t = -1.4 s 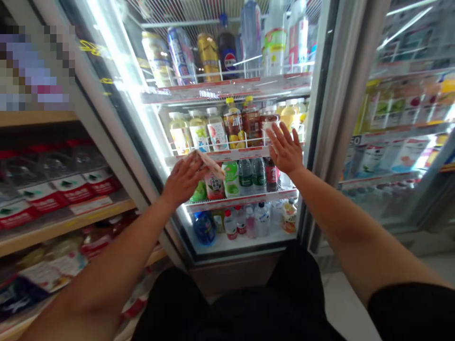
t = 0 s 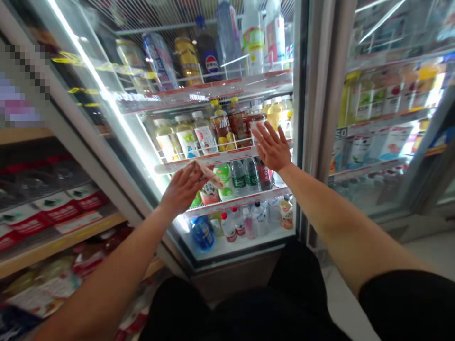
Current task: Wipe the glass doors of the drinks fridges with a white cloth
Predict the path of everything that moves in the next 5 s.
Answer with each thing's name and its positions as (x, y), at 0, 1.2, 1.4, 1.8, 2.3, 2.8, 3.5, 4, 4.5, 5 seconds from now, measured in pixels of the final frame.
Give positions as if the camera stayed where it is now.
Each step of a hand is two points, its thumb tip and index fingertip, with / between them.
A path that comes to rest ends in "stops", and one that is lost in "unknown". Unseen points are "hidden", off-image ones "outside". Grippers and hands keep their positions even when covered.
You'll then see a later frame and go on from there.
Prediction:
white cloth: (203, 174) (199, 102) (239, 149) (214, 127) (221, 161) (212, 174) (185, 154) (205, 166) (203, 162) (205, 172)
left hand: (194, 186)/(209, 178) (203, 130)/(204, 114) (225, 160)/(238, 154) (209, 150)/(216, 135) (207, 175)/(223, 166) (195, 184)/(212, 178) (195, 170)/(198, 163) (208, 180)/(222, 168) (205, 174)/(218, 161) (198, 181)/(214, 169)

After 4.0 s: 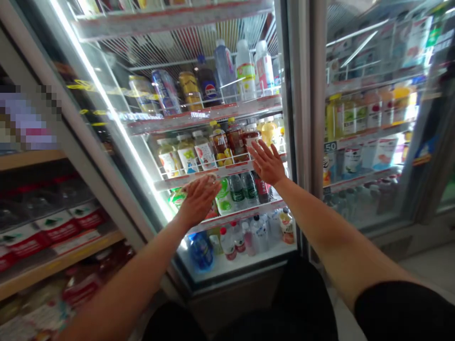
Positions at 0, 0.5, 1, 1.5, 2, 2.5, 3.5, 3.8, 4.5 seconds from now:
white cloth: (204, 183) (203, 179) (204, 188) (205, 181) (215, 168) (222, 175) (199, 156) (200, 171) (204, 188)
left hand: (207, 195)/(220, 184) (204, 190)/(217, 178) (198, 197)/(212, 185) (212, 191)/(224, 177) (220, 176)/(230, 163) (226, 186)/(223, 171) (180, 204)/(171, 188) stops
right hand: (254, 162)/(247, 148) (254, 161)/(246, 148) (250, 179)/(248, 164) (251, 187)/(247, 172) (258, 194)/(252, 182) (234, 182)/(219, 168) (205, 172)/(193, 158) (207, 181)/(188, 176) (212, 188)/(190, 187)

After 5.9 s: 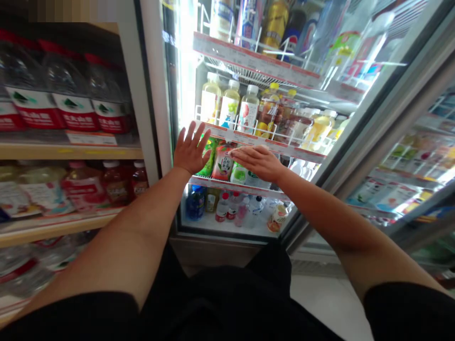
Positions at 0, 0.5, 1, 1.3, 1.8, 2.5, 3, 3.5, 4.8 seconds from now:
white cloth: (243, 152) (237, 125) (261, 116) hidden hidden hidden hidden hidden (287, 124)
left hand: (210, 151)/(209, 131) (211, 151)/(209, 131) (207, 150)/(207, 131) (202, 148)/(205, 130) (198, 147)/(202, 131) (197, 147)/(202, 131) (198, 146)/(202, 130) (199, 146)/(203, 130) (207, 149)/(208, 130)
right hand: (250, 160)/(233, 153) (235, 136)/(218, 124) (256, 136)/(249, 111) (259, 141)/(247, 122) (274, 131)/(269, 104) (253, 146)/(241, 131) (259, 141)/(248, 122) (280, 140)/(273, 117) (278, 140)/(276, 118)

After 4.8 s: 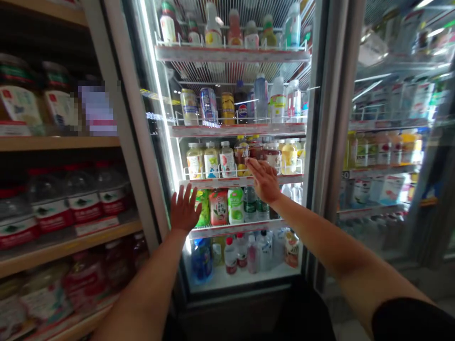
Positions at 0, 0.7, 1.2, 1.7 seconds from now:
white cloth: (256, 166) (279, 182) (304, 181) (290, 193)
right hand: (255, 179)/(245, 165) (280, 189)/(268, 181) (304, 193)/(298, 179) (293, 201)/(283, 189)

